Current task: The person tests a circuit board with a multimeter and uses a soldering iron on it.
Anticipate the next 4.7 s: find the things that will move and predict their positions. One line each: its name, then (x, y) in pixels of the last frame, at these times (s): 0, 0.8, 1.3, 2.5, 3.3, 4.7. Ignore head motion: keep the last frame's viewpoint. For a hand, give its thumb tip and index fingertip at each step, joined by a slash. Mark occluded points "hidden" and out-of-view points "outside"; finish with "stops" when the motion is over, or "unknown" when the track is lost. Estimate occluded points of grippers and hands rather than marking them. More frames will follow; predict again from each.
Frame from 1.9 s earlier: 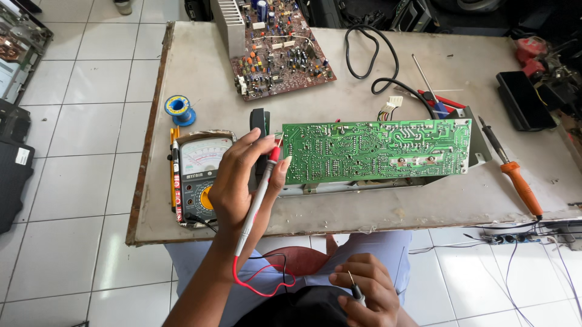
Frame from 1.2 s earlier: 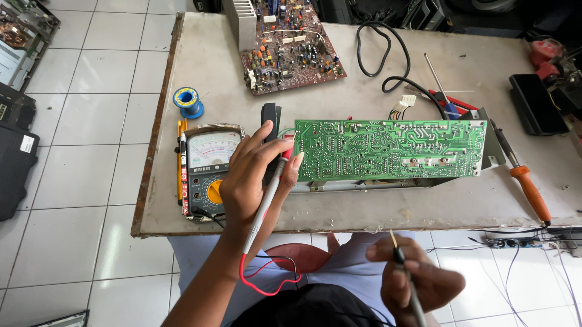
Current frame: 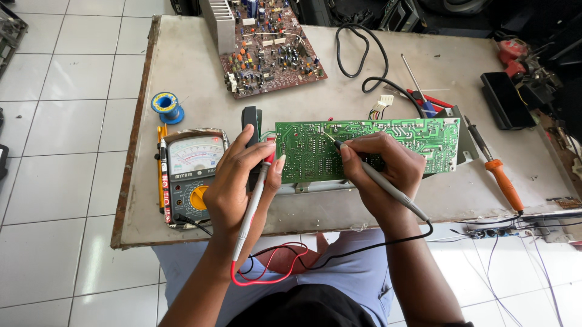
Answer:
red-tipped multimeter probe: (254, 200) (257, 201) (262, 202) stops
black-tipped multimeter probe: (375, 175) (373, 174) (376, 173) (349, 173) (334, 170) (336, 168)
right hand: (344, 145)/(348, 151) (342, 144)/(349, 151) (350, 145)/(354, 151) (308, 145)/(315, 147) (294, 145)/(299, 147) (295, 145)/(303, 146)

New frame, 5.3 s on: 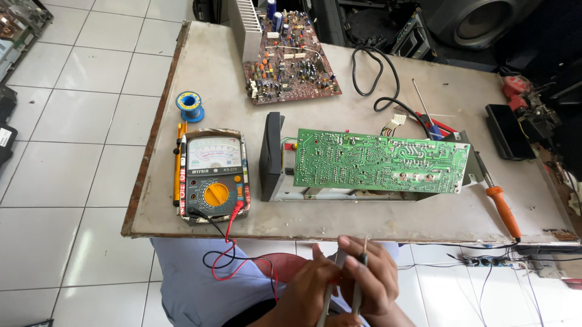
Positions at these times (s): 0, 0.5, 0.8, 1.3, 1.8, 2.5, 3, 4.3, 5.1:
red-tipped multimeter probe: (329, 289) (210, 243) (226, 178) (239, 180) stops
black-tipped multimeter probe: (358, 286) (220, 188) (238, 143) (255, 145) stops
left hand: (350, 313)/(344, 271) (223, 208)/(216, 205) (228, 159)/(216, 137) (197, 151)/(192, 119) (151, 149)/(144, 153) (150, 150)/(148, 146) (148, 155)/(145, 154) (155, 152)/(147, 147) (157, 152)/(148, 148)
right hand: (345, 270)/(350, 258) (355, 292)/(369, 282) (336, 288)/(338, 272) (322, 275)/(321, 265) (303, 274)/(301, 265) (304, 274)/(301, 265) (293, 269)/(297, 266) stops

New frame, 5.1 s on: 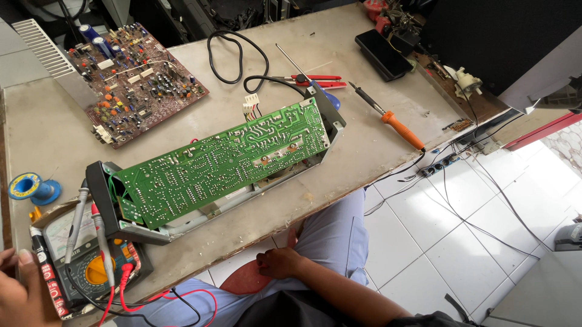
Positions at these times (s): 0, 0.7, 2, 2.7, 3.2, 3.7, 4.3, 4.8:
green circuit board: (226, 162) (226, 162) (226, 162) (226, 162) (226, 162) (226, 162) (226, 162) (224, 150)
left hand: (23, 253)/(14, 253) (23, 255)/(16, 252) (51, 208)/(66, 186) (117, 172)/(131, 179) (121, 171)/(128, 181) (122, 171)/(129, 182) (117, 173)/(130, 176) (113, 151)/(133, 160)
right hand: (261, 270)/(263, 265) (259, 270)/(263, 265) (261, 270)/(263, 264) (258, 269)/(261, 267) (258, 269)/(262, 267) (259, 269)/(261, 267) (261, 271)/(258, 266) (188, 208)/(157, 128)

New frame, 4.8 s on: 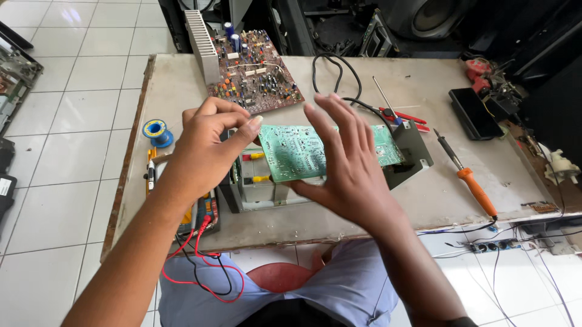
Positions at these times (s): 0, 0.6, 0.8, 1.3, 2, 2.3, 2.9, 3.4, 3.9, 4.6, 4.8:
green circuit board: (329, 151) (341, 121) (340, 121) (339, 152) (345, 163) (340, 155) (339, 158) (336, 157) (334, 159) stops
orange-handled soldering iron: (465, 174) (465, 174) (465, 174) (465, 174) (465, 174) (465, 174) (497, 167) (382, 180) (371, 163) (368, 158) (370, 157)
left hand: (257, 123)/(260, 135) (293, 109)/(305, 107) (288, 115)/(303, 109) (294, 161)/(290, 141) (297, 164)/(282, 141) (285, 153)/(276, 132) (281, 154)/(271, 136) (278, 152)/(269, 136) stops
right hand: (289, 187)/(304, 116) (328, 151)/(323, 91) (325, 152)/(321, 91) (297, 163)/(314, 114) (322, 216)/(380, 201) (499, 173)/(522, 168) (492, 182)/(493, 182) (392, 187)/(400, 173) (381, 171)/(384, 156) stops

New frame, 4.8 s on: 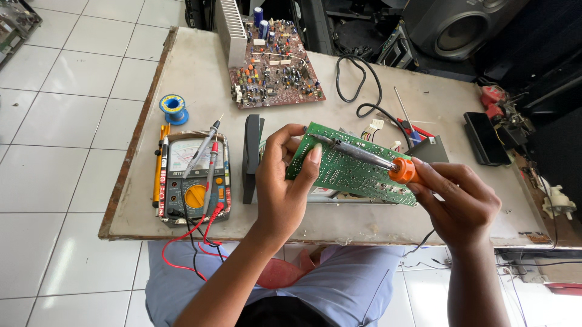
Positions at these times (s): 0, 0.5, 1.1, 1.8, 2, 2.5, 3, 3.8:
orange-handled soldering iron: (403, 170) (401, 168) (400, 167) (402, 166) (426, 163) (405, 167) (400, 166) (503, 190)
right hand: (409, 180)/(418, 167) (410, 178)/(417, 164) (410, 177)/(417, 164) (416, 176)/(420, 161) (433, 176)/(444, 157) (418, 177)/(426, 163) (412, 178)/(420, 162) (505, 203)/(489, 196)

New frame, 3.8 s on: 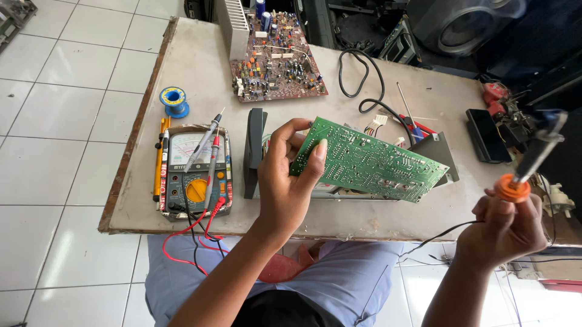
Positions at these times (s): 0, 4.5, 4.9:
green circuit board: (368, 161) (379, 146) (379, 146)
left hand: (320, 149)/(311, 127) (166, 174)/(162, 154) (155, 160)/(137, 155)
right hand: (509, 201)/(492, 193) (372, 294)/(379, 303) (350, 296)/(354, 301)

